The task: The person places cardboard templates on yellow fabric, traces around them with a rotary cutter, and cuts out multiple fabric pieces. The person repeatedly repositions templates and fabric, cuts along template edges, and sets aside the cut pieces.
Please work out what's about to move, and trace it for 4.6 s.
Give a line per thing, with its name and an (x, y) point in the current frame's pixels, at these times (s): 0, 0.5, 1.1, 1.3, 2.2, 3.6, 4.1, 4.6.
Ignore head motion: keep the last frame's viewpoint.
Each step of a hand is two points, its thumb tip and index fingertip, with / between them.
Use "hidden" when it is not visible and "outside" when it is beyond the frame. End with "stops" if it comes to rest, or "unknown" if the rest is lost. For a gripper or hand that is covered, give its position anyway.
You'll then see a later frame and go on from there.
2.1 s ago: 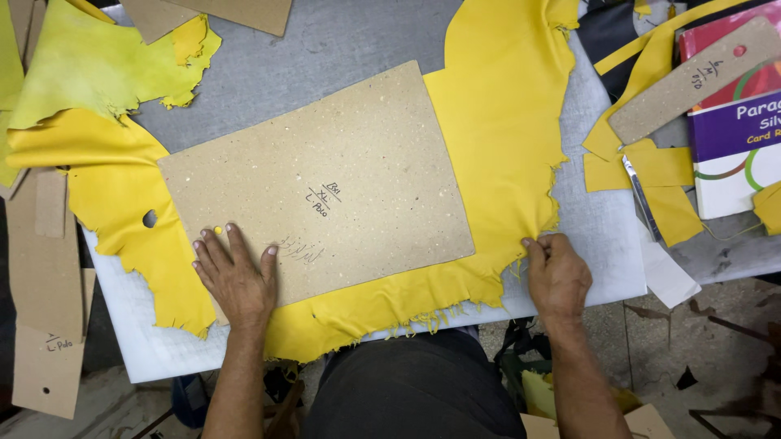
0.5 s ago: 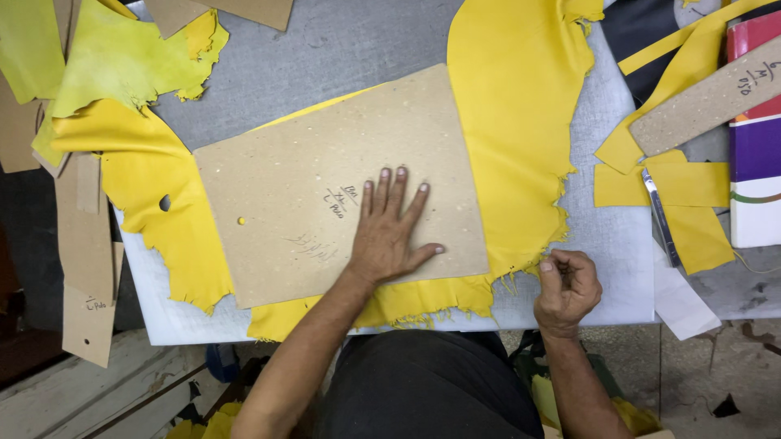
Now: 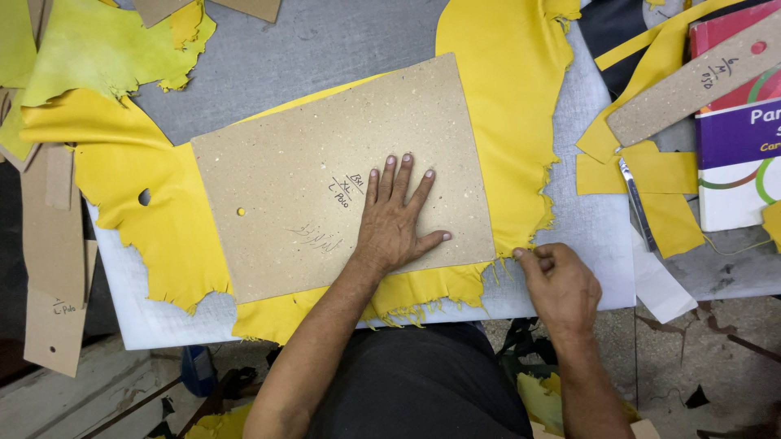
large rectangular cardboard template: (347, 185) (344, 184) (346, 185) (349, 186) (366, 182) (326, 188) (329, 185) (347, 156)
large yellow leather panel: (351, 191) (348, 190) (348, 189) (348, 189) (348, 189) (332, 204) (328, 212) (336, 199)
left hand: (450, 237)/(430, 172) (470, 246)/(444, 184) (478, 248)/(451, 184) (479, 248)/(451, 184) (262, 277)/(254, 256) (273, 300)/(267, 306) (272, 306)/(265, 310) (307, 313)/(276, 265)
right hand: (519, 252)/(538, 254) (495, 258)/(517, 247) (546, 253)/(561, 234) (511, 253)/(515, 231) (513, 243)/(529, 217) (286, 248)/(289, 193) (292, 242)/(298, 188) (296, 210)/(306, 156)

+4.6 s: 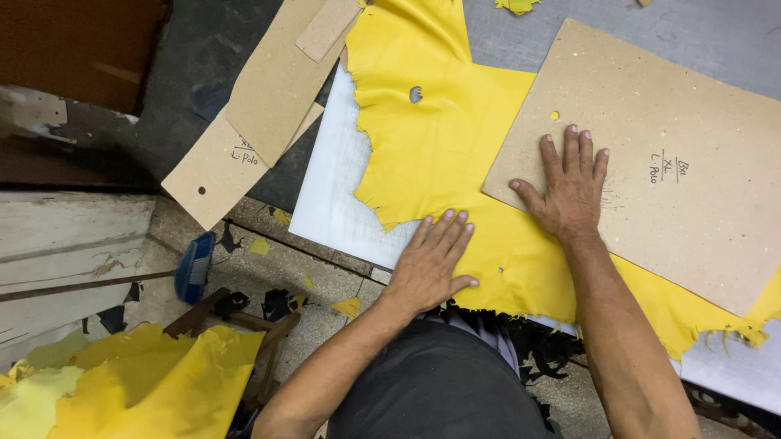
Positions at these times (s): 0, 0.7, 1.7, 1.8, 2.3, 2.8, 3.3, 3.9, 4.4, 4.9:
large rectangular cardboard template: (661, 166) (612, 200) (600, 194) (601, 195) (613, 192) (604, 189) stops
left hand: (484, 285)/(473, 224) (435, 267)/(434, 251) (427, 248)/(430, 234) (428, 246)/(430, 233) (513, 256)/(492, 222) (538, 279)/(501, 226) (526, 282)/(497, 229) (504, 268)/(483, 228) (515, 250)/(490, 212) (526, 254)/(500, 216)
right hand: (512, 183)/(547, 138) (467, 235)/(492, 187) (684, 294)/(694, 276) (687, 295)/(696, 277) (694, 289)/(698, 276) (710, 282)/(715, 268) (695, 290)/(702, 275) (679, 293)/(690, 277) (676, 227)/(679, 210) (682, 174)/(677, 148)

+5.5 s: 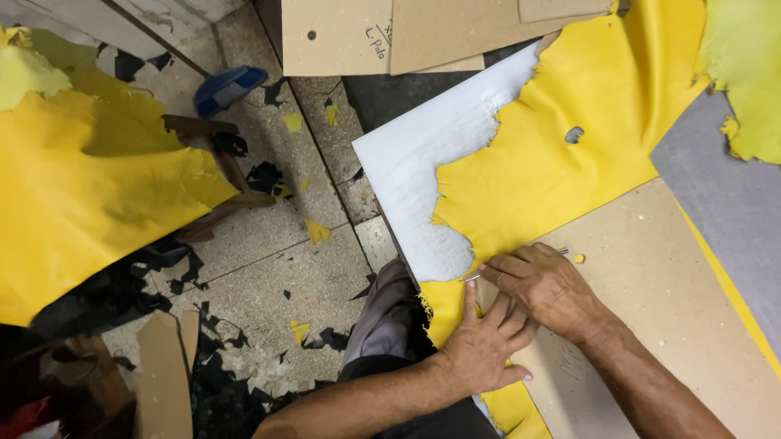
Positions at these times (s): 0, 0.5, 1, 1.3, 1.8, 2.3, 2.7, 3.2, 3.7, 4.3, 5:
metal cutting knife: (519, 265) (553, 253) (749, 214) (542, 265) (586, 237) (695, 276) (676, 224) (722, 377) outside outside outside
left hand: (527, 378)/(533, 316) (517, 387)/(523, 328) (519, 389)/(523, 333) (524, 383)/(532, 325) (527, 382)/(537, 322) (619, 326)/(642, 244) (590, 310)/(629, 207) (592, 308)/(633, 201) (588, 304)/(632, 199) (587, 301)/(636, 197) (584, 289)/(641, 196)
right hand: (513, 293)/(489, 268) (537, 287)/(515, 257) (717, 222)/(705, 197) (543, 285)/(515, 258) (571, 271)/(530, 240) (701, 290)/(707, 269) (640, 228)/(652, 201) (704, 392)/(716, 354) outside outside outside

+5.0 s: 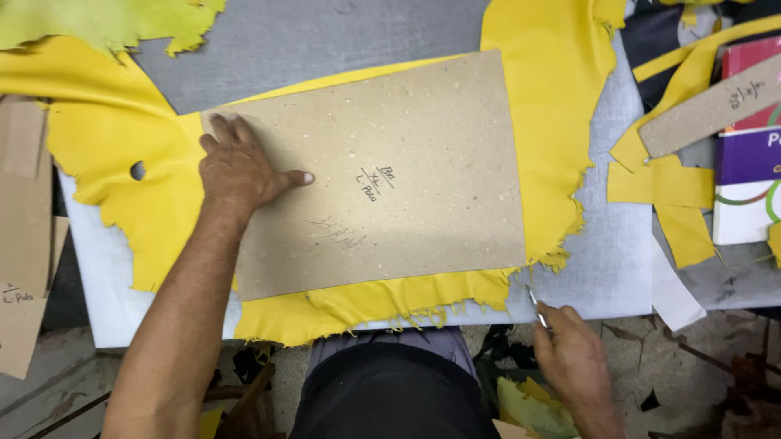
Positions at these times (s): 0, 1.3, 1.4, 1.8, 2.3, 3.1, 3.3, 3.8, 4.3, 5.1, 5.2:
large rectangular cardboard template: (372, 183) (372, 183) (372, 183) (372, 183) (394, 204) outside outside hidden hidden hidden hidden
large yellow leather panel: (372, 183) (372, 183) (372, 183) (372, 183) (372, 183) (372, 183) (372, 183) (379, 169) (361, 173) (260, 189) (233, 201)
metal cutting knife: (539, 313) (373, 280) (430, 272) (570, 270) (513, 240) outside (536, 358) (512, 194) (461, 168) (295, 221) (277, 225)
ragged yellow leather strip: hidden hidden hidden hidden (328, 308) (385, 284) (392, 289) (58, 281) (131, 256) stops
left hand: (309, 182)/(231, 114) (247, 249)/(291, 217) (241, 251)/(287, 220) (233, 252)/(280, 219) (272, 257)/(259, 207) (345, 310)/(340, 275) (333, 322)/(329, 313) (71, 270)/(56, 242) (243, 225)/(230, 196) (258, 224)/(244, 189) (256, 226)/(244, 193)
right hand: (537, 322)/(540, 303) (380, 294)/(355, 273) (443, 284)/(410, 266) (585, 278)/(570, 262) (502, 245)/(504, 243) outside (523, 350)/(527, 340) (489, 209)/(519, 204) (446, 184)/(463, 178) (291, 214)/(297, 191) (267, 215)/(274, 192)

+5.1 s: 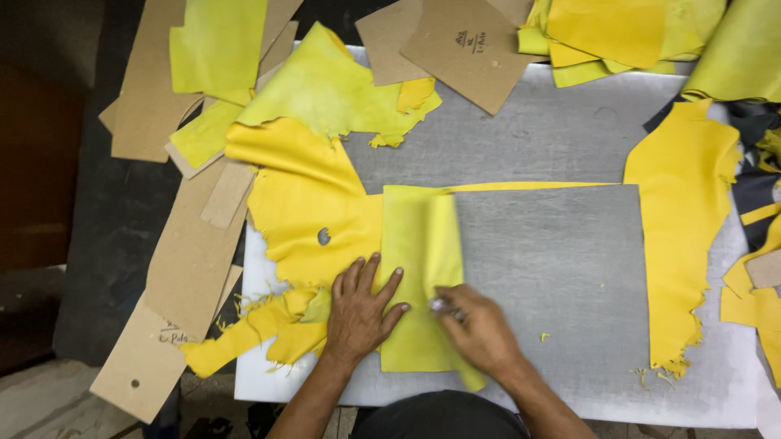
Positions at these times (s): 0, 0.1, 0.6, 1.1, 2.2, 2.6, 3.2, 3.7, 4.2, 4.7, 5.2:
large yellow leather panel: (427, 278) (401, 285) (450, 168) (578, 50) (578, 50) (578, 50) hidden hidden hidden hidden hidden
metal cutting knife: (448, 310) (434, 312) (520, 177) (497, 228) (656, 317) (731, 367) (607, 280) (530, 358) (631, 289) (639, 303) (657, 285)
wide tapered yellow leather offcut: (679, 219) (679, 219) (679, 219) (679, 219) (630, 219) (669, 257) (522, 321) (446, 374) (528, 305) (514, 301) (526, 295)
thin yellow leather sliver: (525, 185) (525, 185) (525, 185) (502, 218) hidden hidden hidden hidden hidden hidden hidden
left hand: (405, 306)/(396, 270) (401, 307)/(393, 273) (391, 307)/(381, 274) (387, 311)/(377, 282) (502, 315)/(478, 270) (622, 383)/(619, 359) (421, 369)/(411, 345) (362, 371)/(351, 363) (436, 269)/(436, 250) (532, 324)/(508, 274) (636, 379)/(639, 320)
right hand: (448, 303)/(449, 280) (428, 302)/(430, 279) (496, 175)/(493, 167) (501, 232)/(510, 224) (643, 323)/(652, 334) (682, 353)/(694, 337) (585, 292)/(591, 271) (536, 354)/(534, 350) (619, 309)/(628, 294) (627, 303)/(634, 293) (640, 290)/(641, 287)

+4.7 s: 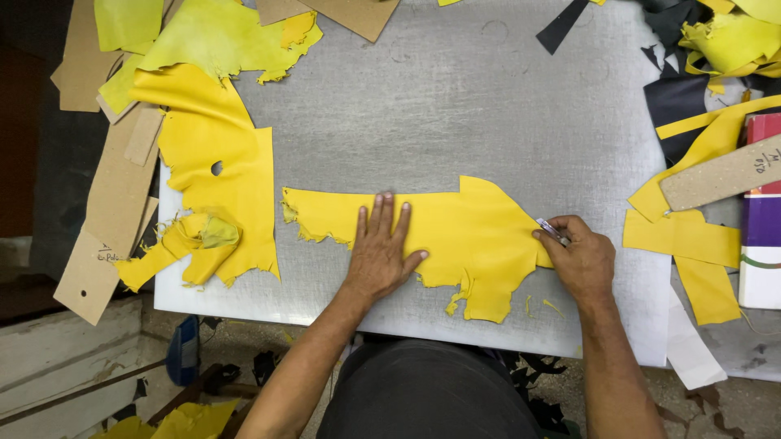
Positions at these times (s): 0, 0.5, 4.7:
metal cutting knife: (553, 233) (581, 215) (599, 212)
wide tapered yellow leather offcut: (433, 238) (447, 233) (471, 235)
narrow cardboard template with hole: (98, 268) (98, 268) outside
left hand: (431, 254)/(409, 204) (536, 309)/(549, 250) outside
right hand: (537, 233)/(551, 223) (561, 221)/(566, 219) (594, 214)/(605, 217)

